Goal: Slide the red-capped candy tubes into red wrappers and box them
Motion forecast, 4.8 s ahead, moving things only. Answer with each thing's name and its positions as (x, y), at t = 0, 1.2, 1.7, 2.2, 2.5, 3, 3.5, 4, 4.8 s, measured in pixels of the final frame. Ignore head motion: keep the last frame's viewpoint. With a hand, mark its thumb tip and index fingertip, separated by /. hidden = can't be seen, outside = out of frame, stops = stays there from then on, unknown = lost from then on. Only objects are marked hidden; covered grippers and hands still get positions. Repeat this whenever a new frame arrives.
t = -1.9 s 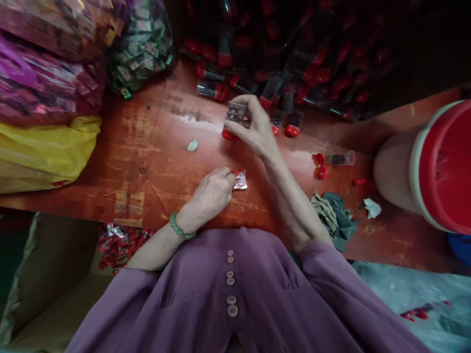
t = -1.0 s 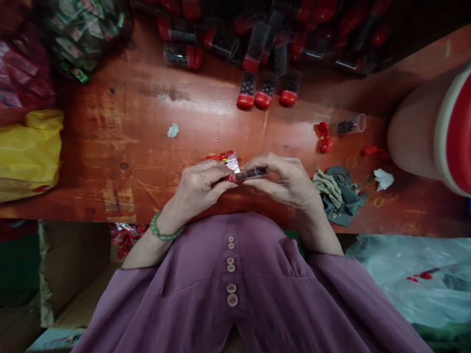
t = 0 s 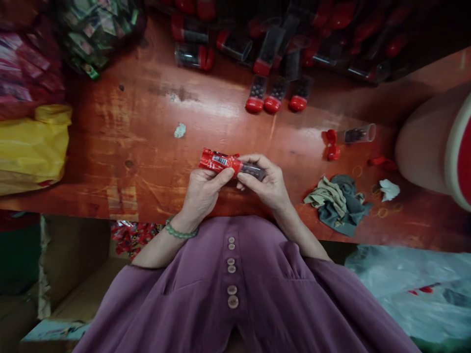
red-capped candy tube: (247, 169) (220, 164) (198, 184) hidden hidden hidden hidden hidden hidden
red-capped candy tube: (274, 95) (274, 95) (274, 95) (274, 95) (274, 95) (274, 95) (260, 118) (266, 150) (269, 185)
red printed wrapper: (219, 162) (198, 152) (187, 181) hidden hidden hidden hidden hidden hidden
red printed wrapper: hidden hidden hidden (224, 168) (227, 168) (231, 164) (234, 167) (235, 170) (241, 174)
left hand: (237, 169)/(236, 171) (214, 162)/(226, 153) (203, 190)/(212, 184) unknown
right hand: (237, 176)/(238, 163) (223, 172)/(225, 162) (201, 199)/(220, 191) (233, 178)/(230, 166) (235, 176)/(230, 172) (276, 122)/(261, 115) (259, 124)/(260, 116) (269, 142)/(259, 133) (264, 178)/(245, 166)

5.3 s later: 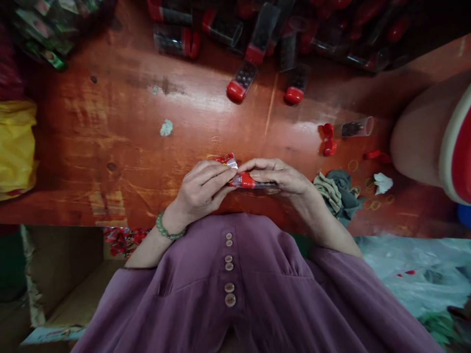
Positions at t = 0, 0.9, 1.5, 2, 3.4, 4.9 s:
red-capped candy tube: (256, 181) (246, 175) (225, 170) (220, 161) (207, 160) (208, 175)
red printed wrapper: (234, 180) (219, 165) (198, 157) (197, 148) (186, 143) (204, 173)
left hand: (235, 186)/(239, 175) (223, 189)/(216, 155) (217, 167)/(217, 163) (210, 163)/(214, 160) (204, 157)/(210, 154) (221, 187)/(230, 177)
right hand: (249, 176)/(239, 173) (240, 179)/(231, 162) (226, 182)/(221, 166) (226, 175)/(219, 151) (215, 174)/(209, 166) (210, 208)/(229, 186)

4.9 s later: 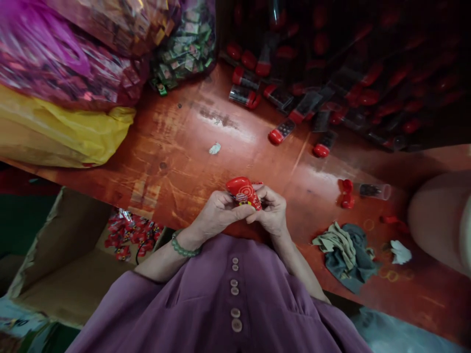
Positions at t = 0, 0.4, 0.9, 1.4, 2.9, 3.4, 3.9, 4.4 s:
red-capped candy tube: (247, 194) (159, 219) hidden hidden hidden hidden hidden hidden
red-capped candy tube: (324, 144) (324, 144) (324, 144) (324, 144) (292, 196) (283, 210) (273, 207) (270, 204)
red printed wrapper: (243, 191) (156, 217) hidden hidden hidden hidden hidden hidden
red printed wrapper: hidden (247, 192) (247, 192) (247, 192) (251, 192) (257, 199) stops
stack of red wrappers: hidden (248, 193) (247, 191) (263, 187) stops
left hand: (257, 207)/(263, 201) (181, 228)/(184, 225) (188, 216)/(188, 203) (240, 197)/(250, 196) (249, 187)/(253, 187) (250, 197)/(257, 200) (250, 202)/(261, 198) (254, 207)/(262, 197)
right hand: (243, 222)/(257, 209) (239, 223)/(249, 209) (251, 201)/(247, 194) (313, 166)/(296, 157) (296, 191)/(282, 182) (281, 201)/(266, 191) (271, 199)/(260, 196) (266, 193)/(257, 190)

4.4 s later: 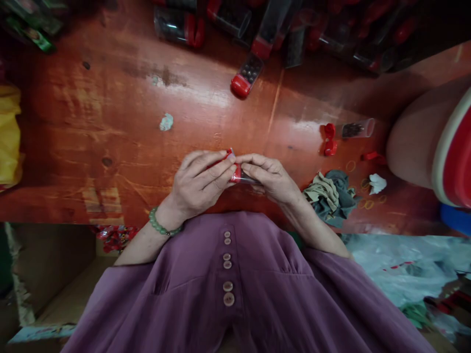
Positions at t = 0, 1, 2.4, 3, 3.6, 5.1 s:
red-capped candy tube: (247, 176) (216, 161) (196, 155) (204, 165) hidden hidden
red-capped candy tube: (246, 76) (246, 76) (246, 76) (246, 76) (246, 76) (249, 116)
red printed wrapper: (233, 174) (189, 144) (183, 145) (209, 161) hidden hidden
stack of red wrappers: (229, 154) hidden hidden hidden (216, 169) (216, 155)
left hand: (231, 183)/(236, 170) (208, 155)/(208, 155) (185, 144)/(204, 141) (213, 170)/(224, 156) unknown
right hand: (239, 165)/(230, 163) (218, 173)/(212, 153) (208, 170)/(207, 153) (210, 184)/(219, 170) (227, 176)/(222, 164) (245, 123)/(240, 100)

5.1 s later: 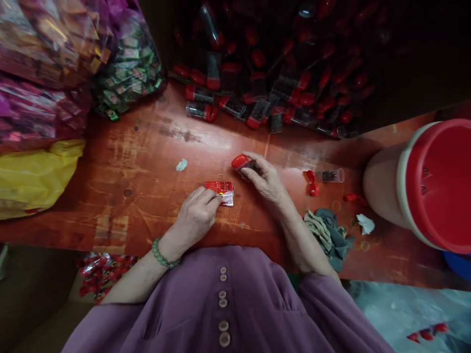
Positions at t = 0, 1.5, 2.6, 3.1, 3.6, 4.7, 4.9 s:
red-capped candy tube: (245, 164) (243, 199) (241, 215) (239, 210) (237, 211) (237, 201) (234, 201)
red printed wrapper: (222, 194) (224, 195) (221, 215) (221, 211) (218, 211) (214, 191) (217, 189)
left hand: (217, 200)/(222, 202) (228, 201)/(223, 201) (228, 212)/(226, 212) (231, 216)/(232, 214) (231, 214)/(229, 214) (228, 200)/(227, 204) (229, 200)/(228, 203)
right hand: (242, 168)/(239, 153) (244, 206)/(234, 194) (240, 221)/(225, 208) (236, 216)/(224, 204) (237, 215)/(226, 203) (230, 206)/(226, 189) (232, 206)/(229, 189)

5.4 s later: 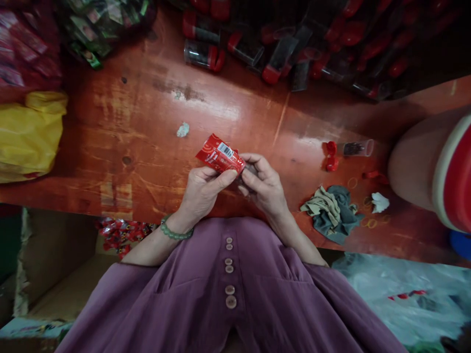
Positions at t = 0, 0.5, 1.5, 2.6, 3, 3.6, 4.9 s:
red-capped candy tube: (238, 167) (231, 163) (245, 183) hidden hidden hidden hidden
red-capped candy tube: (300, 74) (300, 74) (300, 74) (300, 74) (300, 74) (292, 81) (272, 171)
red printed wrapper: (220, 157) (214, 141) (236, 177) hidden hidden hidden hidden
red printed wrapper: hidden hidden hidden (225, 166) (239, 164) (236, 165) (242, 174)
stack of red wrappers: (226, 161) (226, 161) (226, 161) (225, 167) (241, 163) stops
left hand: (237, 170)/(238, 170) (231, 154)/(233, 158) (238, 183)/(238, 181) (201, 208)/(204, 193) (225, 179)/(238, 172) (235, 175)/(241, 168) (247, 179)/(247, 177)
right hand: (239, 172)/(234, 158) (239, 175)/(233, 154) (243, 194)/(245, 181) (236, 176)/(226, 172) (240, 177)/(236, 176) (288, 94)/(294, 77) (273, 178)/(271, 158)

